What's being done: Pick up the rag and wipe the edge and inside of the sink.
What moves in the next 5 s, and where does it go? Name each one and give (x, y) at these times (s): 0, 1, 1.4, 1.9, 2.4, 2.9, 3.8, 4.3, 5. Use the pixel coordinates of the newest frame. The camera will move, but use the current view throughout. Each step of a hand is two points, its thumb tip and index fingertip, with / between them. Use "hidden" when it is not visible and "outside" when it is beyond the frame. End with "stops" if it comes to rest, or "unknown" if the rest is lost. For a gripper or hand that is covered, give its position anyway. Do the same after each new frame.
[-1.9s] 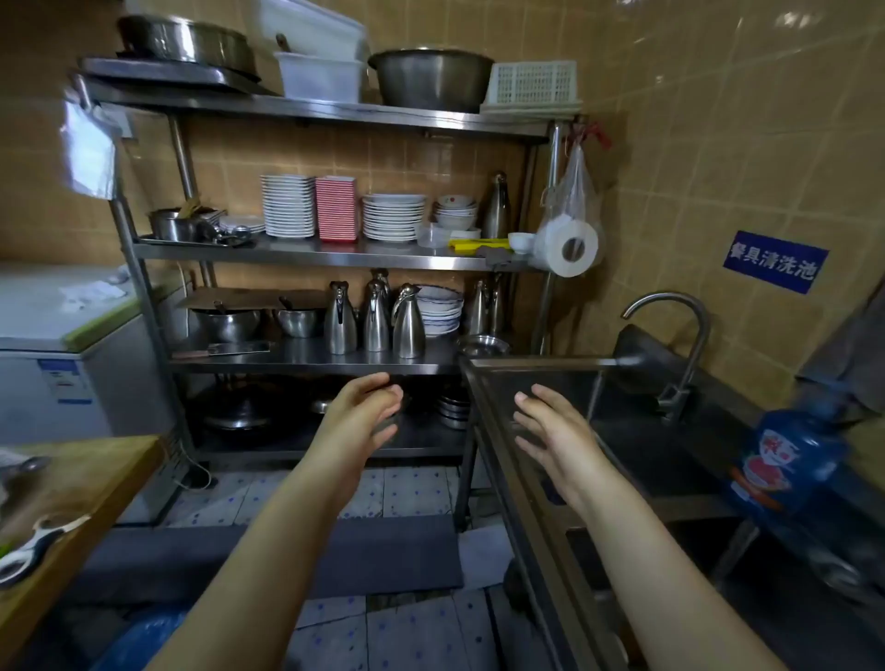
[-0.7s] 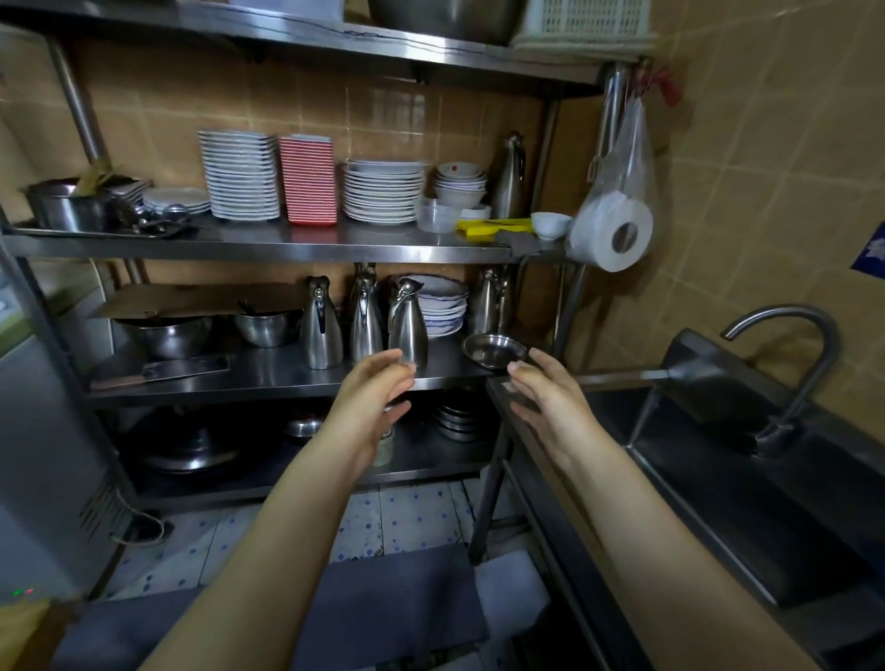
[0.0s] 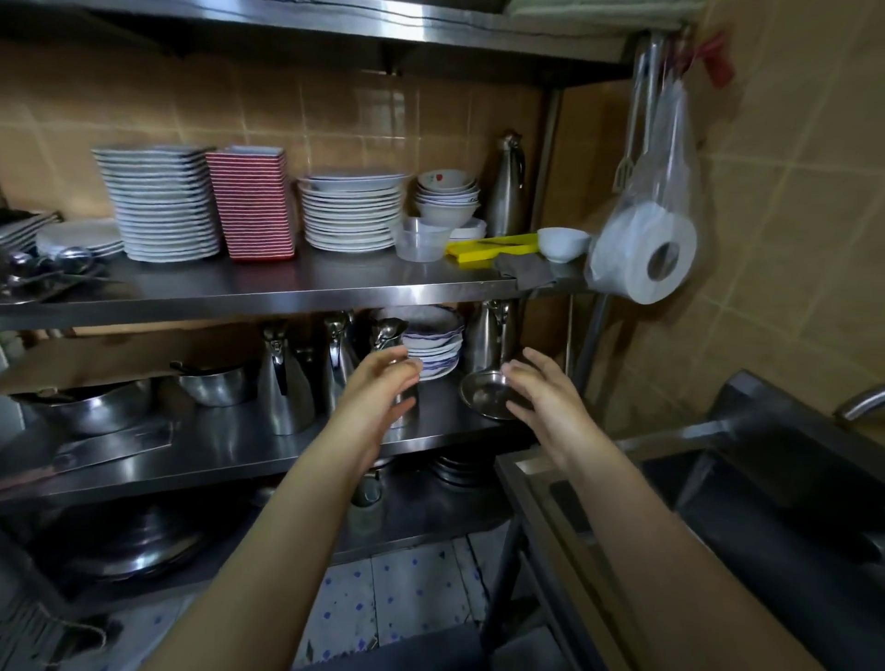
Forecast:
gray cloth rag: (526, 270) (526, 270) (526, 270) (525, 274) (524, 278) (531, 287) (569, 413) (548, 461) (533, 499)
left hand: (418, 362)/(413, 347) (449, 260)/(449, 254) (481, 242)/(481, 238) (488, 243)/(489, 238) (494, 244)/(495, 240) (504, 250)/(507, 243) (547, 357)/(554, 345) (538, 399)/(547, 389) (528, 436)/(538, 435)
right hand: (503, 367)/(519, 347) (486, 264)/(500, 264) (522, 251)/(531, 250) (524, 258)/(532, 268) (523, 266)/(529, 268) (535, 269)/(547, 269) (578, 392)/(584, 392) (560, 442)/(566, 443) (548, 487)/(584, 500)

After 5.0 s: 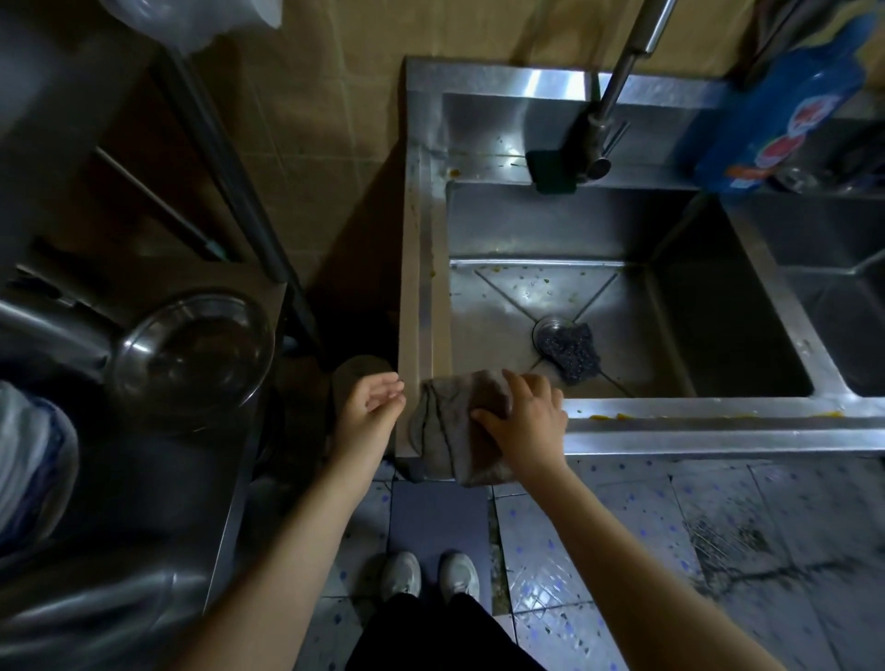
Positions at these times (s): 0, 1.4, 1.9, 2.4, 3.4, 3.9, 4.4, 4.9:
gray cloth rag: (467, 426) (460, 417) (460, 410) (445, 394) (473, 414) (476, 419) (502, 409) (573, 417)
left hand: (402, 394)/(399, 374) (405, 385)/(392, 354) (403, 386)/(392, 354) (395, 384)/(398, 372) (409, 385)/(396, 360) (410, 384)/(395, 358) (434, 379)/(424, 350) (499, 404)/(490, 384)
right hand: (479, 405)/(506, 368) (434, 422)/(442, 408) (437, 395)/(442, 368) (406, 396)/(404, 365) (442, 406)/(454, 388) (454, 422)/(455, 405) (515, 393)/(515, 378) (584, 408)/(575, 388)

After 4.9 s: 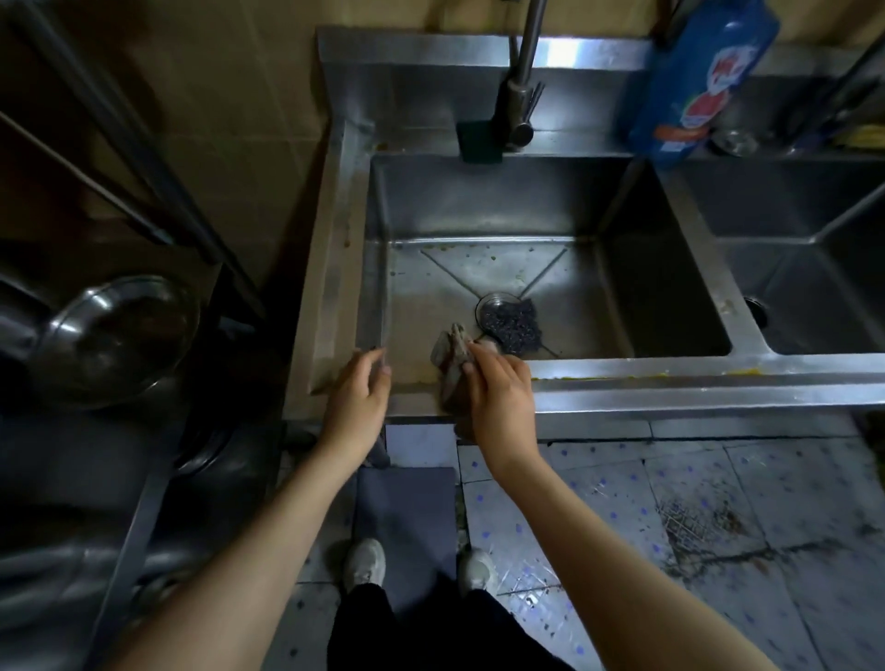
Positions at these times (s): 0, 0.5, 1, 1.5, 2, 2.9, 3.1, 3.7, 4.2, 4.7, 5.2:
gray cloth rag: (462, 374) (450, 384) (460, 389) (445, 387) (482, 385) (474, 388) (480, 387) (554, 374) (569, 383) stops
left hand: (385, 362)/(384, 345) (383, 359)/(384, 339) (385, 375)/(387, 367) (389, 371)/(388, 379) (391, 370)/(392, 368) (393, 368)/(392, 364) (402, 367)/(395, 361) (472, 367)/(463, 359) (498, 366)/(494, 355) (501, 365)/(491, 362) (501, 365)/(491, 368)
right hand: (468, 363)/(468, 346) (431, 375)/(429, 365) (425, 366)/(430, 358) (412, 383)/(418, 370) (455, 392)/(463, 377) (446, 377)/(450, 370) (455, 387)/(458, 369) (545, 359)/(538, 352) (551, 383)/(543, 368) (541, 373)/(534, 358) (540, 388)/(539, 375)

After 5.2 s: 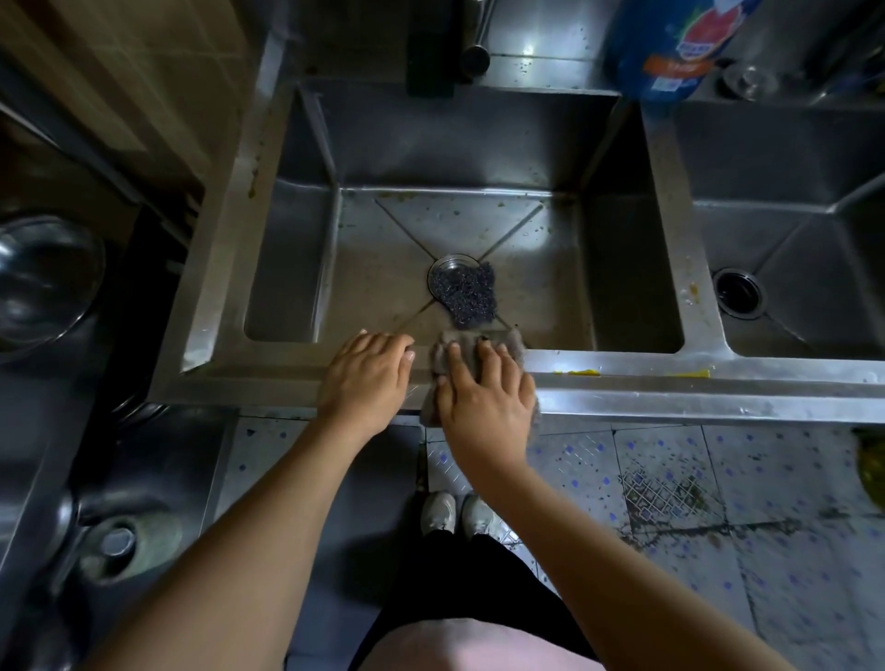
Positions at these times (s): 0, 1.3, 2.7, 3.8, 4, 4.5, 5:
gray cloth rag: (478, 374) (512, 377) (579, 382) (619, 382) (615, 376) (622, 380) (607, 380)
left hand: (405, 351)/(404, 350) (407, 353)/(407, 352) (508, 349)/(499, 332) (510, 354)/(494, 350) stops
right hand: (446, 381)/(456, 362) (487, 391)/(492, 365) (540, 365)/(541, 351) (590, 357)/(590, 337) (589, 378)/(586, 359) (588, 357)/(588, 333) (572, 370)/(575, 360)

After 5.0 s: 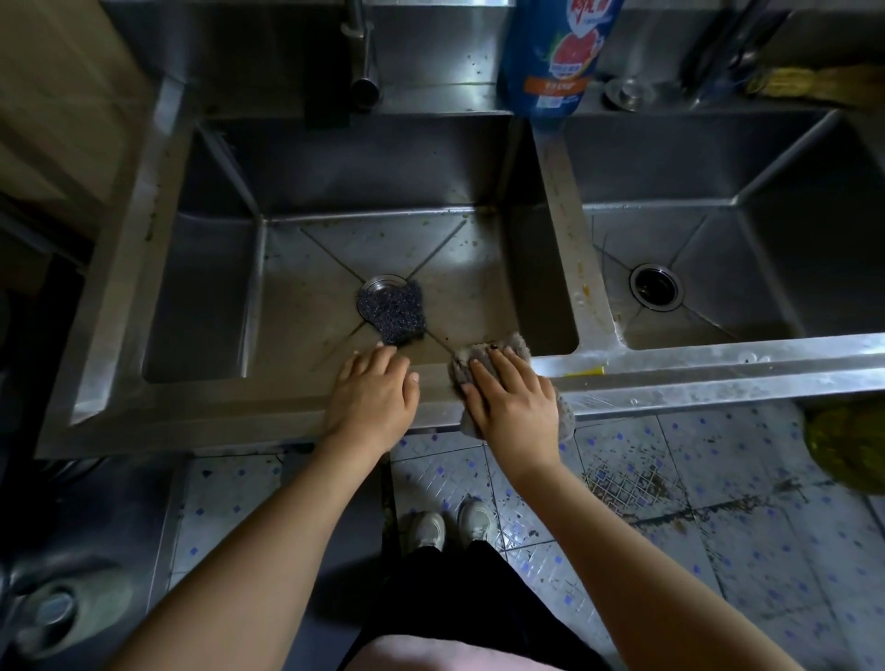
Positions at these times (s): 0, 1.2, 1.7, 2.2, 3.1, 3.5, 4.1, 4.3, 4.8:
gray cloth rag: (506, 386) (587, 369) (588, 372) (601, 370) (596, 363) (611, 363) (586, 286) (582, 275) (578, 258)
left hand: (410, 372)/(402, 370) (526, 358)/(518, 351) (523, 357)/(515, 359) (523, 357)/(517, 354) (519, 360)/(509, 354) (531, 344)/(518, 361) (583, 326)/(559, 322) (580, 331)/(557, 313) (580, 327)/(561, 302)
right hand: (470, 380)/(478, 369) (568, 368)/(556, 349) (571, 385)/(560, 368) (589, 381)/(579, 364) (574, 358)/(562, 333) (598, 366)/(583, 352) (578, 294)/(568, 270) (568, 282)/(565, 255) (567, 268)/(562, 237)

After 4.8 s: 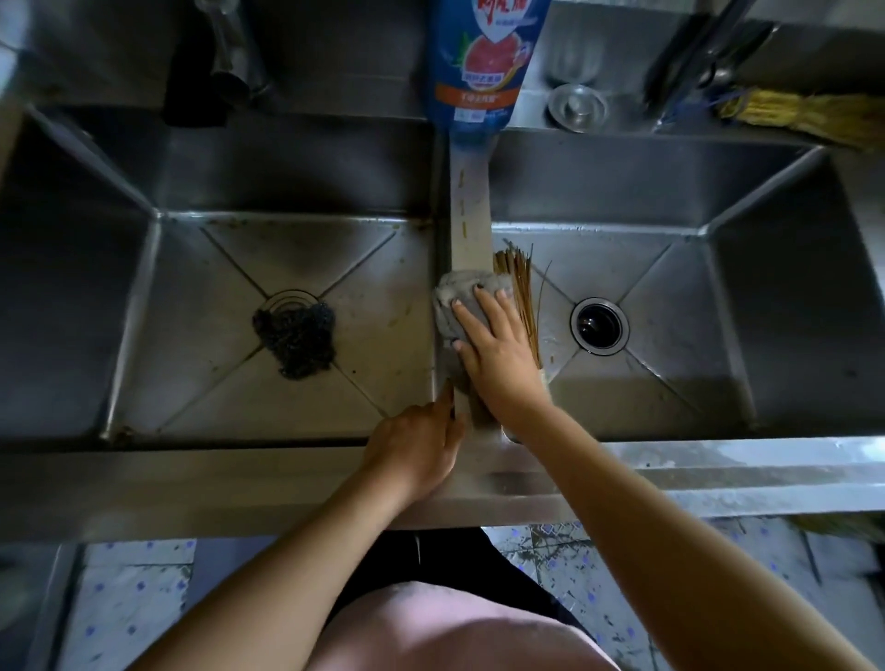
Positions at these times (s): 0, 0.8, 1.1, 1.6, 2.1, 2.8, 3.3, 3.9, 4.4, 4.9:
gray cloth rag: (474, 321) (474, 345) (471, 309) (474, 335) (475, 282) (468, 223) (468, 174) (471, 192) (472, 218) (471, 186)
left hand: (462, 408)/(453, 369) (465, 409)/(452, 399) (470, 407)/(458, 384) (467, 408)/(453, 389) (469, 407)/(456, 377) (480, 275)/(459, 246) (472, 278)/(443, 249) (469, 277)/(446, 249) (468, 275)/(457, 249) (469, 275)/(449, 251)
right hand: (459, 333)/(459, 293) (457, 358)/(458, 320) (454, 315)/(458, 275) (456, 343)/(458, 302) (463, 284)/(462, 251) (450, 236)/(460, 193) (453, 172)/(461, 141) (455, 192)/(461, 154) (455, 226)/(462, 186) (456, 185)/(462, 153)

